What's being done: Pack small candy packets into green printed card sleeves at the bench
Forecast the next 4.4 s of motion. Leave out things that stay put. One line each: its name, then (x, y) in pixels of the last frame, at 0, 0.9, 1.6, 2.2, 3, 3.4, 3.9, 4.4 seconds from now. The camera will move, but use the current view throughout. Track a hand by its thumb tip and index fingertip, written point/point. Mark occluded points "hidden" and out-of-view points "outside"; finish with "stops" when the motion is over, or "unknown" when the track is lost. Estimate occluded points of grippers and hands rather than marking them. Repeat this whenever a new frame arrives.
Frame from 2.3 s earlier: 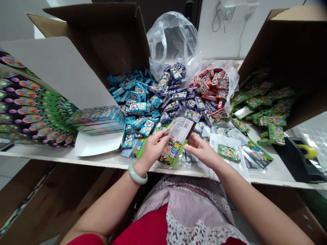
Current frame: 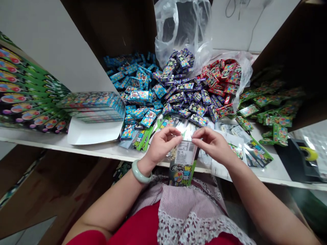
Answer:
green and black printed card sleeve: (183, 163) (183, 161) (182, 164) (182, 162) (184, 158) (186, 157) (188, 159) (185, 160)
left hand: (183, 138)/(181, 136) (181, 140)/(184, 142) (179, 145)/(179, 143) (179, 149)/(180, 144) (179, 136)/(177, 134) (181, 135)/(177, 134) (185, 138)/(182, 137) (184, 140)/(184, 141)
right hand: (192, 140)/(195, 141) (195, 145)/(193, 143) (194, 145)/(191, 145) (194, 148)/(192, 147) (228, 134)/(226, 132) (226, 135)/(225, 133) (236, 128)/(235, 132) (186, 136)/(190, 138)

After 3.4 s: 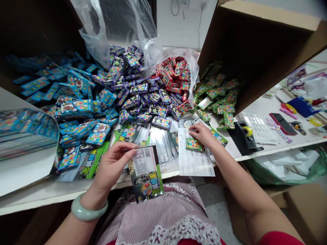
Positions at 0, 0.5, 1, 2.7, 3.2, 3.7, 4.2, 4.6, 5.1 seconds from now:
green and black printed card sleeve: (146, 174) (147, 175) (142, 179) hidden (118, 158) (118, 158) (136, 153) (140, 157) (143, 157)
green candy packet: (203, 115) (203, 115) (203, 115) (205, 116) (156, 145) (151, 156) (170, 134) (165, 153) (164, 152)
left hand: (136, 150)/(133, 148) (140, 153)/(137, 151) (137, 157)/(138, 157) unknown
right hand: (190, 132)/(189, 130) (194, 125)/(195, 129) (137, 152)/(142, 153) (209, 112)/(206, 112) (153, 154)/(149, 140) (153, 165)/(140, 143) (166, 148)/(164, 130) (165, 165)/(156, 148) (159, 171)/(154, 140)

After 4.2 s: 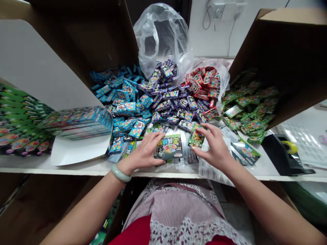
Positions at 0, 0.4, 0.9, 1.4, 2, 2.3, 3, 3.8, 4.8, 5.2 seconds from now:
green and black printed card sleeve: (166, 148) (169, 152) (172, 152) (163, 145) (157, 143) (155, 144) (164, 149) (163, 148) (158, 145) (160, 145)
green candy packet: (197, 136) (190, 153) (190, 151) hidden hidden hidden hidden hidden hidden hidden
red candy packet: (211, 114) (211, 114) (211, 114) (208, 110) (198, 122) (184, 142) (186, 148) hidden hidden hidden
left hand: (164, 160)/(168, 134) (163, 164)/(168, 139) (168, 167)/(170, 140) (163, 155)/(160, 133) (158, 154)/(153, 133) (157, 155)/(150, 133) (163, 162)/(161, 136) (163, 161)/(160, 136) (159, 158)/(154, 135) (161, 159)/(156, 135)
right hand: (194, 147)/(194, 131) (192, 163)/(185, 146) (187, 167)/(184, 138) (210, 113)/(206, 109) (203, 124)/(200, 121) (189, 152)/(186, 138) (190, 160)/(178, 137) (191, 130)/(187, 124) (194, 125)/(188, 125) (189, 135)/(190, 120)

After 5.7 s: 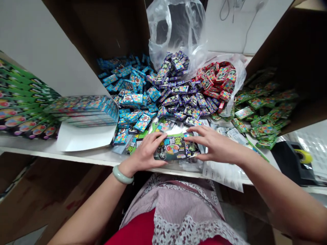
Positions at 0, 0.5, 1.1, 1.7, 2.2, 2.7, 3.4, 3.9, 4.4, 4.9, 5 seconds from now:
green and black printed card sleeve: (170, 148) (156, 145) (112, 143) (143, 146) (160, 150) (166, 145) (172, 166) (173, 169) (171, 170) stops
blue candy packet: (143, 122) (143, 122) (144, 122) (175, 137) (180, 146) (179, 138) hidden hidden hidden hidden hidden
left hand: (167, 161)/(168, 134) (155, 164)/(149, 134) (119, 158)/(101, 135) (142, 159)/(137, 134) (157, 166)/(157, 137) (167, 157)/(160, 135) (167, 157)/(165, 141) (164, 145)/(165, 145) (170, 145)/(167, 144) (165, 154)/(166, 152) (166, 154)/(167, 152)
right hand: (195, 155)/(184, 140) (172, 135)/(166, 125) (147, 122)/(147, 117) (173, 144)/(171, 127) (181, 158)/(171, 141) (178, 147)/(176, 136) (184, 153)/(186, 140) (185, 148)/(185, 148) (177, 148)/(181, 147) (180, 156)/(178, 153) (181, 154)/(179, 152)

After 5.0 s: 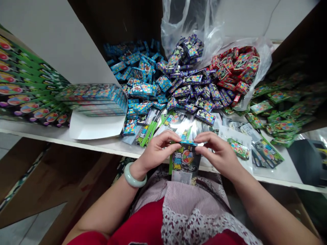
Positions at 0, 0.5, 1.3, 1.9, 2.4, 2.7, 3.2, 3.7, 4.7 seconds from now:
green and black printed card sleeve: (184, 164) (185, 163) (186, 157) (190, 157) (189, 159) (188, 160) (186, 159) (154, 125) hidden
green candy packet: (238, 148) (238, 148) (238, 148) (238, 148) hidden hidden hidden hidden (237, 137)
white sticker sheet: (236, 154) (236, 154) (236, 154) (235, 145) (230, 151) (230, 151) (230, 151) (232, 148) (235, 143)
left hand: (180, 146)/(180, 144) (181, 145)/(182, 141) (181, 135)/(180, 134) (183, 136)/(184, 135) (186, 138)/(187, 138) (185, 136)/(185, 139) (188, 140)/(184, 135) (136, 134)/(133, 117) (216, 133)/(217, 128)
right hand: (196, 147)/(194, 144) (195, 148)/(196, 148) (230, 127)/(228, 125) (237, 122)/(239, 125) (205, 133)/(209, 135) (189, 134)/(193, 135) (185, 135)/(190, 133) (191, 140)/(186, 140) (235, 142)/(237, 132)

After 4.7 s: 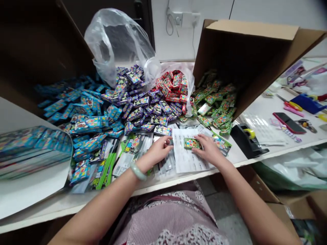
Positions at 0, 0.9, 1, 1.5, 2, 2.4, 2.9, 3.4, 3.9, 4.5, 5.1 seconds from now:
green candy packet: (193, 144) (189, 153) (189, 154) (189, 150) (180, 135) stops
white sticker sheet: (190, 150) (188, 149) (188, 150) (186, 148) (168, 117) (162, 152) (163, 174) (167, 181) (165, 182) (166, 182) (165, 178)
left hand: (172, 148)/(173, 142) (177, 141)/(178, 132) (178, 139)/(177, 132) (174, 135)/(174, 132) (155, 116)/(153, 114) (149, 139)/(147, 138) (153, 156)/(151, 156) (162, 161)/(161, 162) (161, 161)/(160, 163) (165, 164)/(164, 167) (161, 162)/(160, 162)
right hand: (193, 148)/(193, 138) (196, 134)/(199, 132) (196, 134)/(198, 133) (192, 131)/(191, 129) (183, 110)/(184, 111) (178, 133)/(180, 135) (179, 158)/(180, 155) (178, 160)/(180, 159) (177, 160)/(179, 157) (173, 164)/(177, 167) (175, 163)/(179, 165)

